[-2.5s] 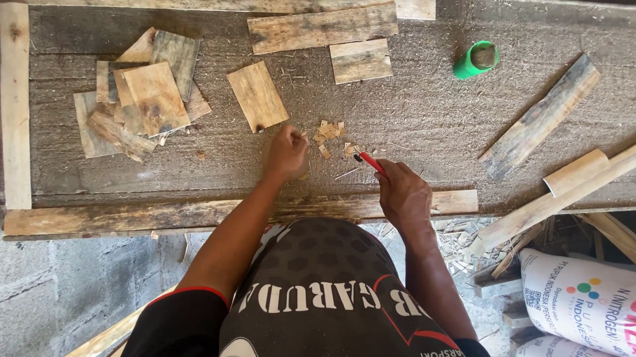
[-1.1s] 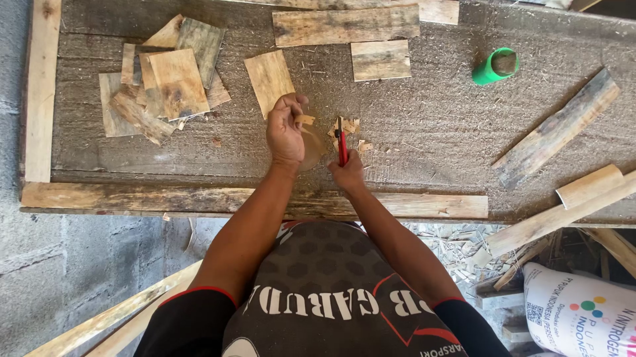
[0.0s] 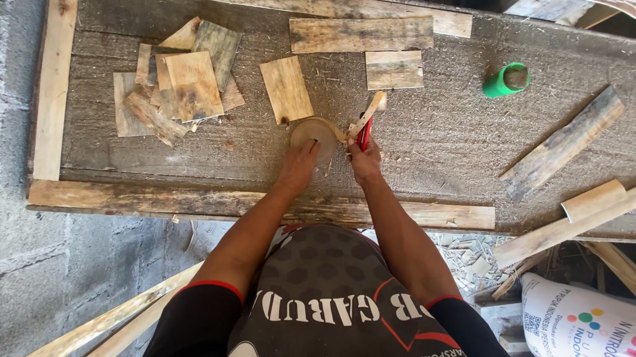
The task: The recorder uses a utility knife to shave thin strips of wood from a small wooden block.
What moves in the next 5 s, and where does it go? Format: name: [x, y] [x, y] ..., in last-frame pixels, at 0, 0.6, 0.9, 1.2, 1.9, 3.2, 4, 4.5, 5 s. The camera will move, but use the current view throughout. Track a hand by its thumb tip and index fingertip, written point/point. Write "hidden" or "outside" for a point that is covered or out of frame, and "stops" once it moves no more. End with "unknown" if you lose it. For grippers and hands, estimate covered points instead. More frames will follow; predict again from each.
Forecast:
red utility knife: [365, 132] [373, 142] [361, 158] [358, 167] [385, 170] [391, 161] [389, 156] [385, 155] [391, 158]
roll of brown paper tape: [314, 140] [293, 146] [293, 156] stops
thin tan strip: [364, 117] [368, 123] [336, 139] [338, 129] [348, 128] [353, 156] [356, 155] [355, 157] [350, 153]
left hand: [309, 166]/[317, 144] [323, 151]/[316, 153] [350, 132]/[348, 132] [342, 122]/[348, 115] [349, 143]/[357, 133] [359, 146]/[367, 132] [365, 143]/[373, 130] [360, 140]/[373, 131] [359, 129]/[360, 132]
right hand: [348, 141]/[350, 136] [356, 152]/[360, 150] [342, 173]/[347, 169] [340, 184]/[346, 179] [369, 185]/[372, 184] [398, 169]/[401, 159] [397, 164]/[400, 159] [391, 162]/[397, 164] [397, 169]/[404, 175]

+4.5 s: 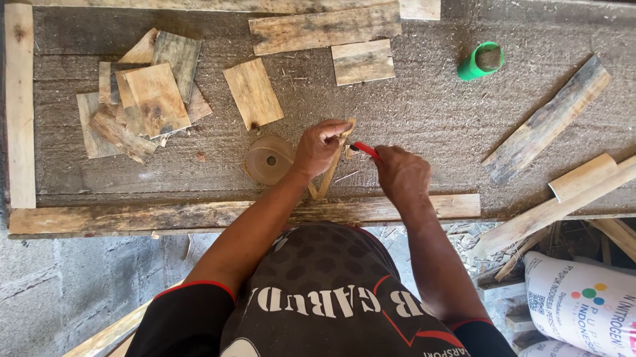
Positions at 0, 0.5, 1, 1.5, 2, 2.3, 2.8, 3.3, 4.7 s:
red utility knife: [366, 150] [373, 152] [383, 157] [378, 156] [371, 158] [365, 157] [362, 155] [356, 153] [360, 159]
thin tan strip: [336, 155] [332, 150] [330, 151] [328, 151] [329, 148] [330, 147] [333, 146] [337, 146] [330, 141]
left hand: [340, 136]/[351, 126] [339, 126]/[340, 128] [335, 124]/[341, 123] [332, 134]/[331, 127] [331, 138]/[331, 122] [333, 142]/[336, 131] [335, 145]/[342, 131] [337, 146]/[345, 130] [331, 142]/[332, 137]
right hand: [371, 156]/[379, 158] [379, 163]/[388, 168] [387, 168]/[393, 167] [383, 165]/[386, 160] [375, 166]/[378, 158] [372, 166]/[375, 160] [367, 163]/[372, 156] [361, 160]/[368, 160] [365, 166]/[370, 156]

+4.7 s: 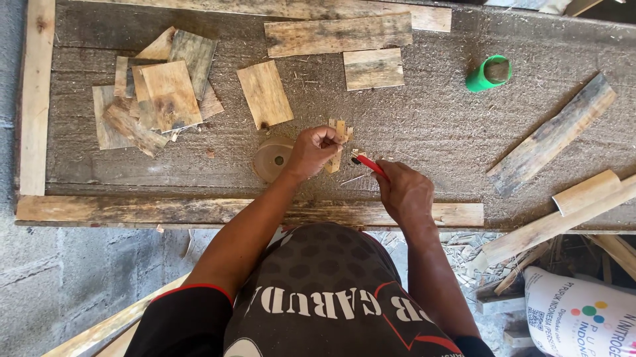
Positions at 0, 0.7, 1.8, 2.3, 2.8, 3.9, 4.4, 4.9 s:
red utility knife: [369, 164] [366, 159] [373, 159] [387, 163] [379, 162] [367, 162] [366, 161] [360, 159]
thin tan strip: [339, 145] [343, 142] [350, 140] [337, 142] [324, 142] [345, 141] stops
left hand: [339, 146]/[341, 141] [342, 150]/[351, 138] [345, 139]/[350, 123] [340, 136]/[341, 129] [324, 131]/[329, 125] [343, 145]/[353, 132] stops
right hand: [373, 172]/[378, 162] [373, 170]/[378, 163] [380, 170]/[388, 175] [391, 175]/[395, 173] [383, 171]/[387, 165] [371, 171]/[377, 167] [370, 171]/[377, 168] [367, 171]/[375, 174]

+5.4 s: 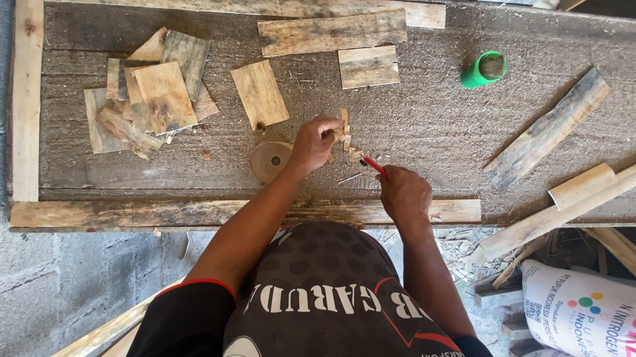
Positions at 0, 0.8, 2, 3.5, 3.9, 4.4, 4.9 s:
red utility knife: [373, 165] [370, 162] [363, 162] [361, 164] [356, 160] stops
thin tan strip: [344, 124] [335, 136] [343, 141] [331, 136] [337, 139] stops
left hand: [336, 133]/[343, 126] [333, 139]/[337, 124] [338, 150]/[348, 135] [328, 145]/[335, 132] [335, 145]/[340, 137] stops
right hand: [378, 176]/[384, 179] [376, 173]/[379, 165] [367, 170]/[372, 167] stops

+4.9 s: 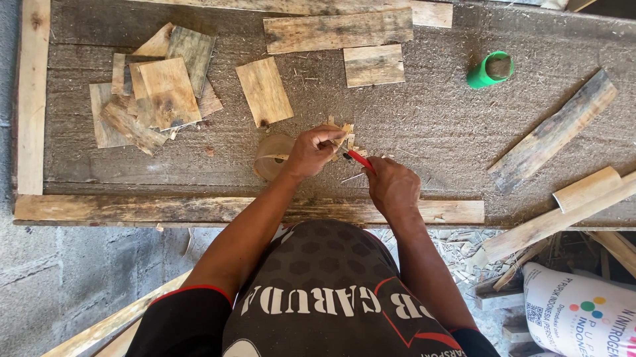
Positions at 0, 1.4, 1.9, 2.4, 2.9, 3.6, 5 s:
red utility knife: [358, 159] [365, 163] [361, 162] [362, 161] [362, 160] [362, 163] [375, 167]
left hand: [338, 143]/[344, 133] [330, 137]/[330, 135] [336, 145]/[341, 134] [339, 147]/[347, 136] [341, 149]/[349, 134] [344, 144]/[347, 134] [343, 136]/[342, 117]
right hand: [365, 169]/[371, 167] [369, 172]/[374, 167] [365, 171]/[372, 164] [367, 171]/[373, 166] [366, 171]/[372, 168] [370, 174]/[379, 178] [380, 178]/[386, 178]

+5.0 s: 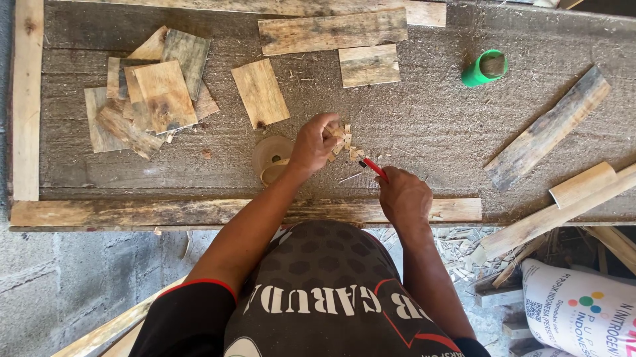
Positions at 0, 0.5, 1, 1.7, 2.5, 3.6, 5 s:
red utility knife: [373, 167] [374, 165] [371, 165] [372, 164] [367, 161] [374, 162] [361, 161]
thin tan strip: [331, 130] [328, 132] [286, 99] [335, 133] [346, 139] stops
left hand: [341, 136]/[339, 117] [324, 138]/[327, 125] [290, 110]/[292, 103] [332, 141]/[336, 125] [342, 148]/[352, 132] [339, 138]/[346, 128] [341, 150]/[349, 138]
right hand: [378, 177]/[384, 178] [378, 176]/[383, 175] [374, 176]/[378, 171] [375, 173]/[378, 163] [372, 170]/[378, 166] [380, 174]/[386, 179] [366, 171]/[372, 169]

